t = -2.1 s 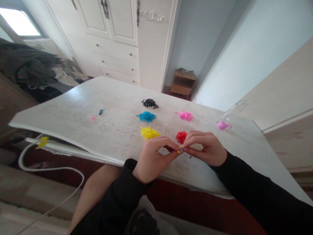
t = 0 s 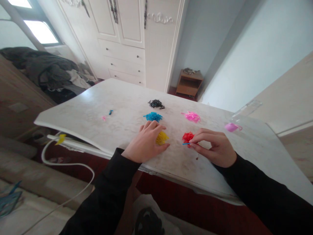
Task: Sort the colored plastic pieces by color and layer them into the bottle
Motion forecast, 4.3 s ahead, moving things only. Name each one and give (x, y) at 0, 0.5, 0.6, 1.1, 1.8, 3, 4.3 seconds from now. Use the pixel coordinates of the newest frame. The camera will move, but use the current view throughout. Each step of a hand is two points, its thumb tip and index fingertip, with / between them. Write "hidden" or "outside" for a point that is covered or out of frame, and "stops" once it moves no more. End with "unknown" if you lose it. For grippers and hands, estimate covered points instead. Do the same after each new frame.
small blue plastic piece: (186, 144) (185, 144) (186, 146) (150, 118) hidden hidden hidden
small pink plastic piece: (104, 119) (104, 119) (104, 119) (104, 119) hidden hidden (179, 152)
small blue plastic piece: (111, 112) (111, 112) (111, 112) (111, 112) (111, 112) (165, 134) (190, 142)
small black plastic loop: hidden hidden hidden hidden hidden (167, 134) (191, 142)
left hand: (167, 144)/(167, 131) (181, 151)/(182, 144) (185, 150)/(186, 148) (152, 118)/(153, 120) (113, 115)/(112, 110) (162, 133)/(163, 135) (186, 145)/(189, 145)

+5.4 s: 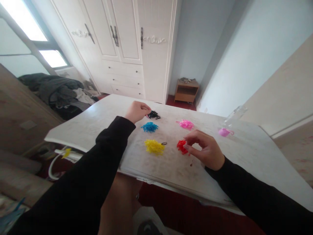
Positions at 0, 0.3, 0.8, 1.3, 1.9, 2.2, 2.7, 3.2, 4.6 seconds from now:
small pink plastic piece: hidden hidden hidden hidden hidden hidden (160, 122) (186, 140) (196, 126)
small black plastic loop: (164, 144) (164, 144) (159, 126) (155, 113) hidden hidden hidden hidden hidden
left hand: (151, 113)/(152, 113) (163, 131)/(165, 133) (165, 141)/(168, 146) (153, 115)/(155, 118) (148, 118)/(149, 118) (146, 126)/(147, 126) (163, 127)/(160, 121) (194, 142)/(185, 134) (168, 133)/(163, 128)
right hand: (183, 144)/(183, 141) (182, 146)/(183, 145) (185, 145)/(184, 147) (185, 145)/(184, 148) (185, 146)/(184, 149) (185, 146)/(183, 149) (183, 146)/(182, 147) (184, 143)/(186, 143) (195, 124)/(195, 125)

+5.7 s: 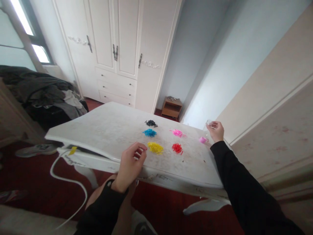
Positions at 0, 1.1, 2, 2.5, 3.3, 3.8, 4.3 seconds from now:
clear plastic bottle: (208, 128) (144, 132) (151, 134) (154, 136) (141, 130) stops
left hand: (145, 151)/(147, 151) (147, 137)/(144, 129) (150, 141)/(152, 131) (152, 142)/(154, 133) (144, 136)/(142, 129) stops
right hand: (207, 123)/(212, 122) (180, 144)/(176, 139) (180, 143)/(179, 141) (166, 136)/(164, 135) (145, 124)/(147, 126) (145, 124)/(147, 128) (148, 125)/(147, 128)

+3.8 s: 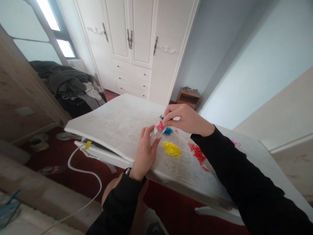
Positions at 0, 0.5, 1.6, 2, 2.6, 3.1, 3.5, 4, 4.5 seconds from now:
clear plastic bottle: (157, 132) (156, 132) (156, 131) (158, 130) (158, 130) (159, 131) (159, 130) (159, 130) (168, 137)
left hand: (159, 136)/(158, 128) (158, 136)/(157, 128) (157, 136)/(156, 127) (158, 136)/(156, 127) (158, 137)/(157, 127) (159, 137)/(158, 127) (158, 138)/(157, 127) (158, 137)/(157, 127) (166, 142)/(167, 131)
right hand: (163, 123)/(165, 128) (165, 124)/(165, 128) (177, 129)/(179, 129) (166, 118)/(170, 120) (178, 124)/(181, 125) (207, 174)/(202, 157) (201, 162)/(197, 153) (201, 159)/(200, 160) (206, 148)/(206, 150)

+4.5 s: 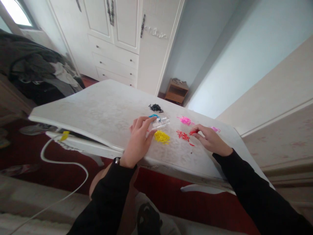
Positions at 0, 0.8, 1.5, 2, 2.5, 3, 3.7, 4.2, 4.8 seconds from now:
clear plastic bottle: (157, 124) (156, 125) (154, 123) (154, 120) (152, 120) (153, 120) (156, 125) (145, 118) (149, 119)
left hand: (155, 129)/(156, 118) (155, 131)/(158, 119) (154, 129)/(155, 117) (153, 128)/(152, 117) (151, 127)/(151, 118) (152, 127)/(151, 118) (155, 130)/(156, 119) (149, 125)/(147, 116) (150, 126)/(148, 118)
right hand: (192, 134)/(192, 135) (167, 123)/(165, 125) (164, 116)/(162, 118) (171, 110)/(168, 112) (182, 139)/(178, 131) (181, 132)/(181, 133) (169, 121)/(168, 124) (182, 119)/(181, 120) (185, 139)/(184, 136)

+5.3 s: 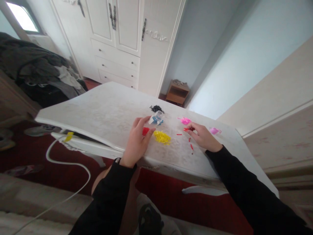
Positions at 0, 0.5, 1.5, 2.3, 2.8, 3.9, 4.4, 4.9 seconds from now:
pile of red plastic pieces: (187, 129) (171, 120) (148, 131) (145, 130) stops
right hand: (185, 131)/(187, 133) (172, 121)/(172, 123) (173, 120)/(174, 121) (189, 138)/(190, 139) (191, 143)/(193, 145) (167, 113)/(166, 118) (166, 116)/(166, 118) (163, 137)/(164, 139)

